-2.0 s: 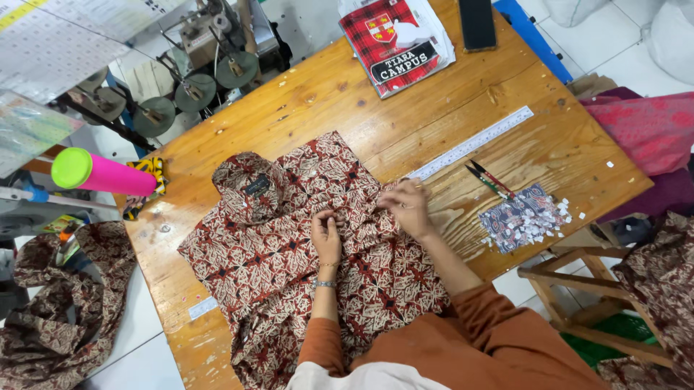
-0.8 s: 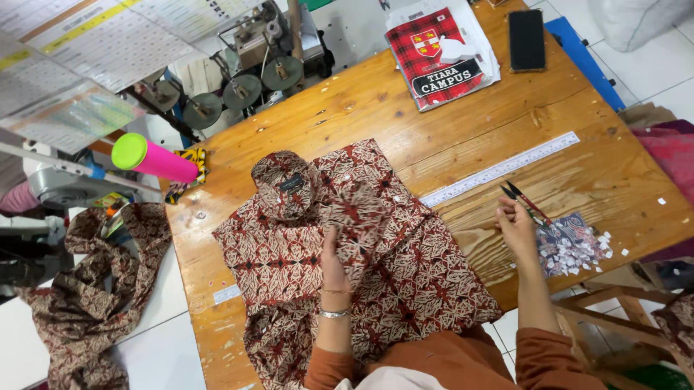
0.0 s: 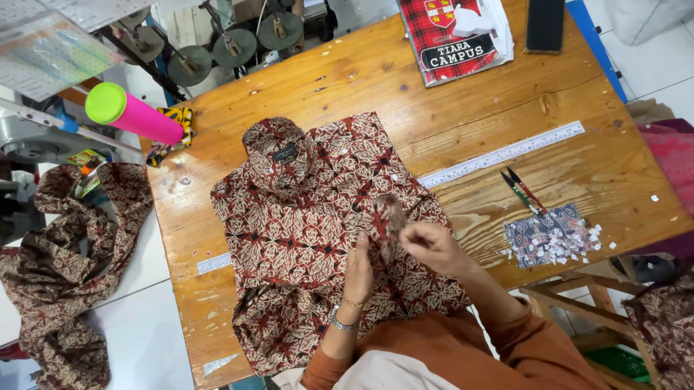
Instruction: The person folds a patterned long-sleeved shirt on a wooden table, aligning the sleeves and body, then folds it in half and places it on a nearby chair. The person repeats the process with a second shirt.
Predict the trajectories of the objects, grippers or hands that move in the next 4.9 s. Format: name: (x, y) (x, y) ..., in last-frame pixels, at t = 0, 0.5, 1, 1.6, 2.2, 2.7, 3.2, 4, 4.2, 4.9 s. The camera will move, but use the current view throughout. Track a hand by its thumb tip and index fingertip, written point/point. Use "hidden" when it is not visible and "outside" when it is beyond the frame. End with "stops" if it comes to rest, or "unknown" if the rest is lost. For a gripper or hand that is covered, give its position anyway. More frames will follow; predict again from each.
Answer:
red and cream batik shirt: (331, 244) (335, 243) (340, 241) (340, 239) (340, 242) (343, 239) (340, 240) (344, 237) (345, 236) (334, 228)
left hand: (364, 241)/(368, 244) (361, 242)/(369, 268) (327, 230)/(342, 240) (402, 236)/(407, 212) (393, 264)/(404, 226) (348, 260)/(350, 277) (361, 284)/(363, 305) (249, 292)/(251, 278) (244, 293)/(243, 275) (247, 312)/(244, 287)
right hand: (404, 244)/(408, 249) (384, 243)/(388, 237) (410, 270)/(418, 268) (444, 216)/(442, 208) (424, 233)/(429, 204) (405, 249)/(396, 237) (371, 264)/(372, 248) (420, 252)/(417, 216) (462, 222)/(456, 207) (399, 191)/(403, 161)

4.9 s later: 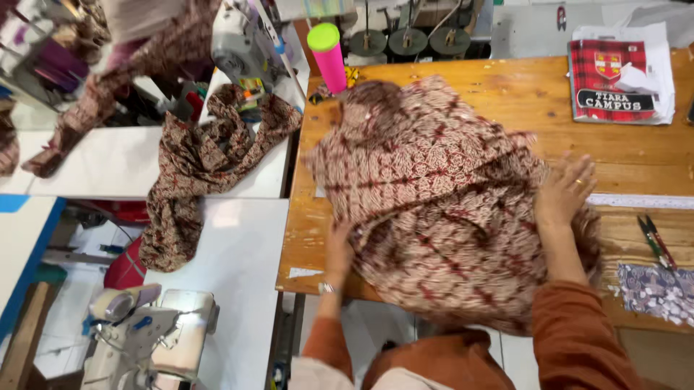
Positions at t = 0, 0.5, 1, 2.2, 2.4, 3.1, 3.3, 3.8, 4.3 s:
red and cream batik shirt: (445, 206) (452, 220) (455, 243) (461, 226) (456, 231) (460, 186) (453, 193) (445, 202) (453, 207)
left hand: (342, 241)/(352, 219) (304, 230)/(300, 212) (294, 297)/(297, 298) (332, 193)/(336, 183) (332, 195)/(336, 185) (293, 209)/(289, 213) (313, 241)/(314, 233) (416, 218)/(404, 195) (346, 218)/(327, 213)
right hand: (512, 200)/(526, 177) (505, 269)/(518, 241) (640, 329)/(638, 317) (521, 182)/(526, 174) (615, 155)/(607, 157) (607, 179)/(605, 176) (571, 228)/(572, 213) (453, 206)/(463, 181) (408, 278)/(427, 226)

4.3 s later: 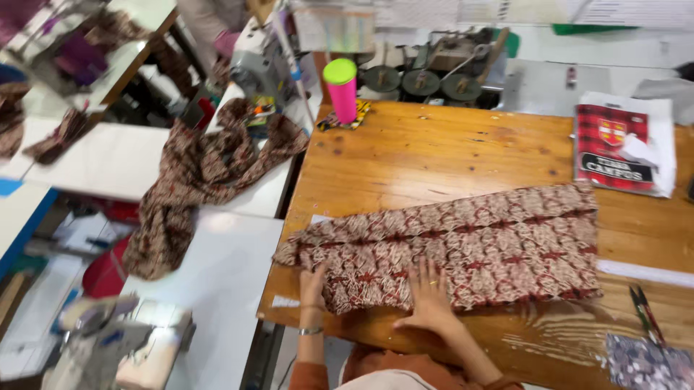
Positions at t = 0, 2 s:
red and cream batik shirt: (447, 249) outside
left hand: (333, 256)/(313, 248) (602, 288)/(612, 256)
right hand: (397, 324)/(419, 267) outside

